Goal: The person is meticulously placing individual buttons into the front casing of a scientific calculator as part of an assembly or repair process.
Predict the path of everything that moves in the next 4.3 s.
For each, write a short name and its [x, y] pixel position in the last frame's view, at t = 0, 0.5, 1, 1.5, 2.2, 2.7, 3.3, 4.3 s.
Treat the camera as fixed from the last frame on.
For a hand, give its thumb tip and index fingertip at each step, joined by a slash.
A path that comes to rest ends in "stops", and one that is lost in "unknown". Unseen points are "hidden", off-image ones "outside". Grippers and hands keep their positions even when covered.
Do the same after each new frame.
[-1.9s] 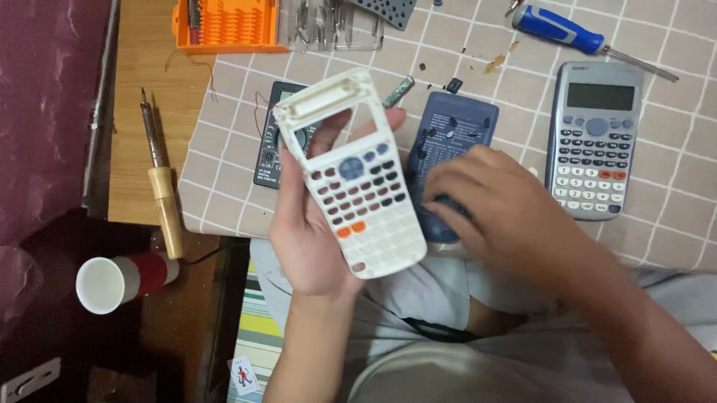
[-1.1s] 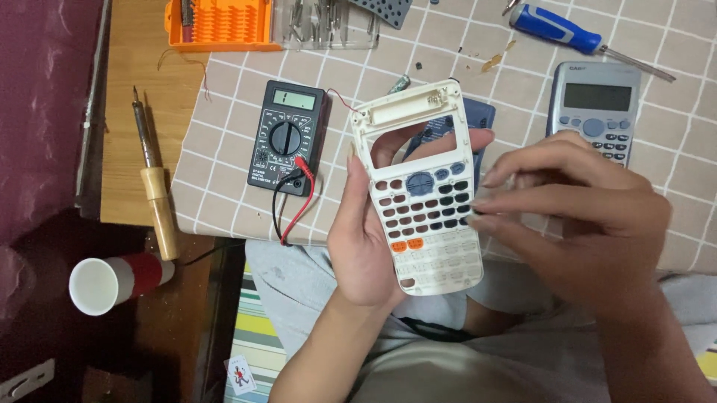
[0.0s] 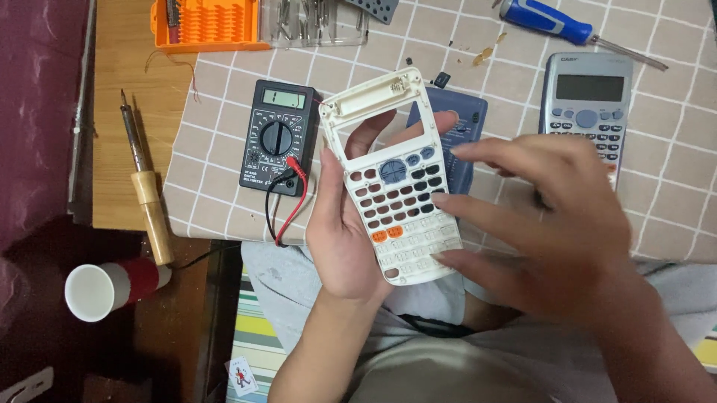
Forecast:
white calculator front casing: [393, 179] [311, 150] [308, 153] [354, 169] [383, 179] [390, 180] [392, 178] [341, 159]
small black calculator button: hidden hidden hidden hidden [475, 224] [435, 204] hidden hidden
left hand: [325, 152]/[388, 106] [237, 141]/[294, 83] [236, 145]/[289, 89] [282, 148]/[338, 95] [309, 151]/[374, 102] [319, 154]/[380, 105] [319, 160]/[359, 104] [272, 142]/[326, 92]
right hand: [446, 258]/[442, 208] [459, 228]/[449, 218] [431, 222]/[430, 211] [470, 173]/[453, 154] [463, 246]/[501, 231] [430, 224]/[442, 202] [423, 217]/[430, 199] [505, 127]/[498, 112]

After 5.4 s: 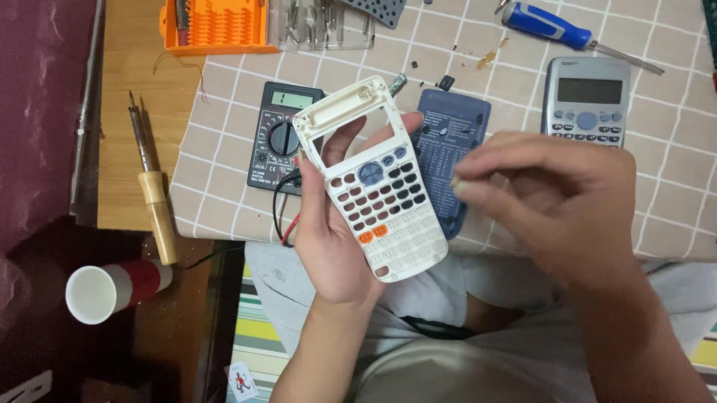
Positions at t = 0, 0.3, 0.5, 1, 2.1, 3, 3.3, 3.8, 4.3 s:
white calculator front casing: [373, 181] [388, 185] [390, 185] [409, 190] [403, 184] [364, 178] [369, 181] [377, 183] [380, 185]
small black calculator button: [457, 182] [455, 213] [456, 210] [414, 201] hidden hidden hidden hidden hidden
left hand: [301, 159]/[359, 110] [317, 163]/[371, 113] [320, 161]/[371, 110] [336, 166]/[391, 125] [329, 160]/[389, 116] [292, 159]/[354, 111] [298, 158]/[358, 107] [306, 158]/[366, 111] [310, 161]/[367, 113]
right hand: [466, 199]/[470, 172] [463, 228]/[471, 203] [465, 222]/[472, 202] [425, 222]/[426, 208] [413, 278]/[414, 209] [478, 135]/[486, 104] [471, 130]/[477, 108] [452, 130]/[456, 125] [516, 198]/[506, 135]

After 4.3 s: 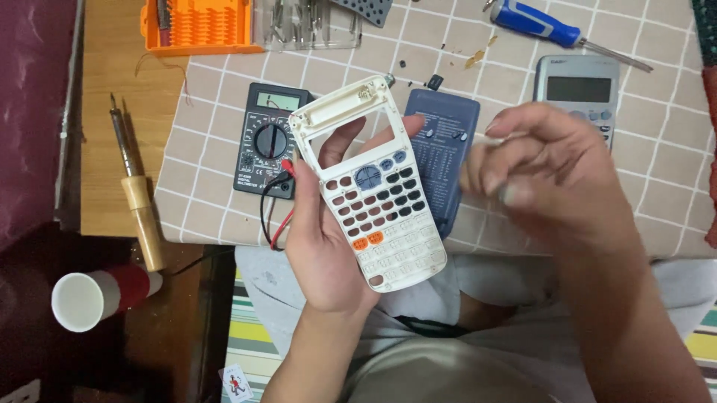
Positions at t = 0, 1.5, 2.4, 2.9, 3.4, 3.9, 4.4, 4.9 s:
white calculator front casing: [370, 186] [390, 190] [387, 187] [382, 183] [346, 176] [354, 183] [363, 186] [368, 188]
small black calculator button: [501, 193] [408, 210] hidden hidden hidden hidden hidden hidden
small black calculator button: hidden hidden hidden hidden [454, 134] [454, 134] [438, 139] [444, 143]
left hand: [298, 163]/[355, 113] [319, 162]/[380, 116] [318, 161]/[381, 122] [317, 159]/[374, 115] [276, 158]/[333, 105] [287, 164]/[343, 113] [290, 162]/[354, 115] [297, 163]/[357, 115]
right hand: [506, 196]/[495, 133] [433, 226]/[409, 190] [421, 276]/[408, 215] [398, 274]/[405, 202] [481, 168]/[479, 141] [452, 172]/[457, 124] [449, 147]/[449, 138] [460, 156]/[459, 131]

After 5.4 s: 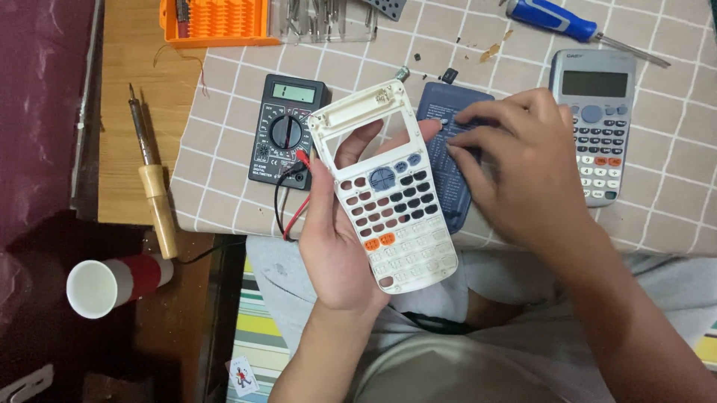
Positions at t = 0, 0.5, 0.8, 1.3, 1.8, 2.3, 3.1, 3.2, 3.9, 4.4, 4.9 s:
white calculator front casing: [384, 187] [390, 189] [392, 189] [394, 190] [397, 192] [395, 189] stops
small black calculator button: [449, 142] [481, 165] [494, 173] [493, 195] [487, 195] hidden hidden hidden hidden hidden hidden
left hand: [316, 163]/[375, 113] [322, 163]/[382, 115] [321, 163]/[384, 114] [327, 163]/[386, 115] [327, 163]/[392, 122] [325, 161]/[389, 117] [336, 160]/[397, 124] [333, 159]/[398, 122] [332, 160]/[396, 120] [328, 165]/[383, 123] [330, 162]/[388, 120]
right hand: [455, 152]/[454, 146] [492, 180]/[497, 162] [504, 198]/[501, 165] [492, 214]/[515, 185] [484, 208]/[500, 183] [462, 217]/[462, 199] [429, 232]/[422, 207] [425, 248]/[430, 211] [420, 268]/[410, 218] [428, 230]/[410, 217] [402, 210]/[422, 207]

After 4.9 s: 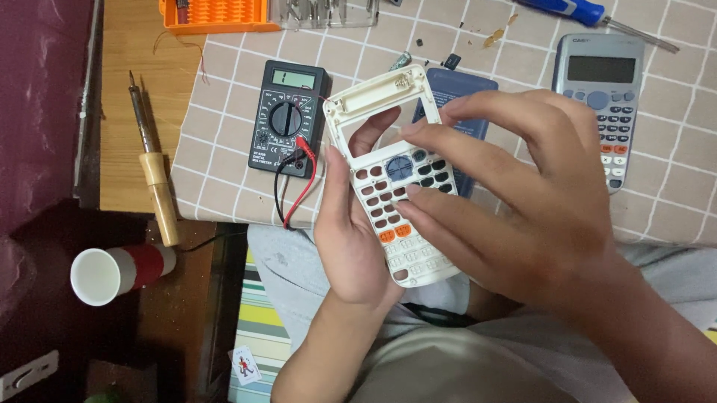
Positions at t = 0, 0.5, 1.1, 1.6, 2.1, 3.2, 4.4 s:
white calculator front casing: [400, 177] [401, 175] [403, 174] [400, 173] [310, 155] [396, 186] [461, 170]
small black calculator button: hidden hidden hidden hidden [445, 117] hidden [489, 198]
left hand: [328, 152]/[388, 109] [327, 152]/[390, 110] [332, 146]/[398, 108] [331, 149]/[390, 107] [237, 141]/[297, 95] [321, 154]/[390, 108] [389, 114]/[467, 76]
right hand: [402, 202]/[423, 199] [429, 236]/[408, 200] [422, 257]/[418, 188] [423, 258]/[416, 201] [469, 157]/[461, 123] [508, 193]/[526, 157] [501, 227]/[507, 201]

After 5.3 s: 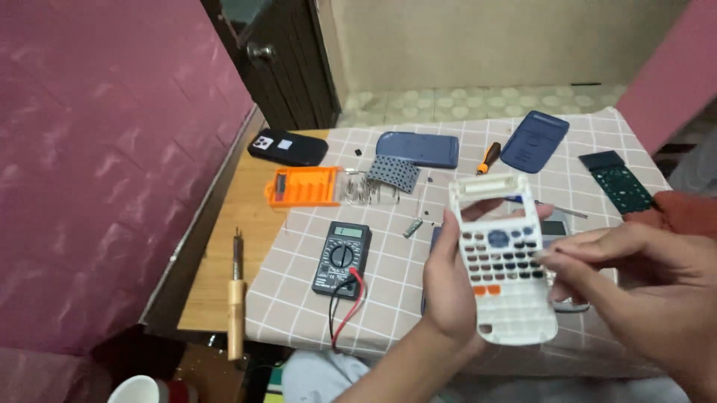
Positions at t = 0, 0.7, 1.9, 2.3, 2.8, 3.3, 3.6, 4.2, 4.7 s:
white calculator front casing: [501, 253] [512, 225] [521, 229] [519, 235] [521, 236] [528, 239] [528, 240] [515, 234] [514, 235]
small black calculator button: hidden hidden hidden hidden [584, 222] [521, 226] [511, 226] [492, 226] hidden
left hand: [444, 209]/[500, 189] [449, 176]/[521, 148] [464, 175]/[532, 168] [462, 180]/[529, 178] [464, 180]/[533, 178] [468, 181]/[540, 177] [468, 182]/[540, 176] [454, 181]/[525, 168] [453, 183]/[523, 170]
right hand: [557, 268]/[573, 269] [573, 243]/[557, 224] [572, 238]/[576, 223] [580, 227]/[578, 203] [576, 245]/[604, 219] [563, 254]/[572, 178] [524, 247]/[516, 202] [553, 258]/[527, 213] [516, 304]/[491, 254]

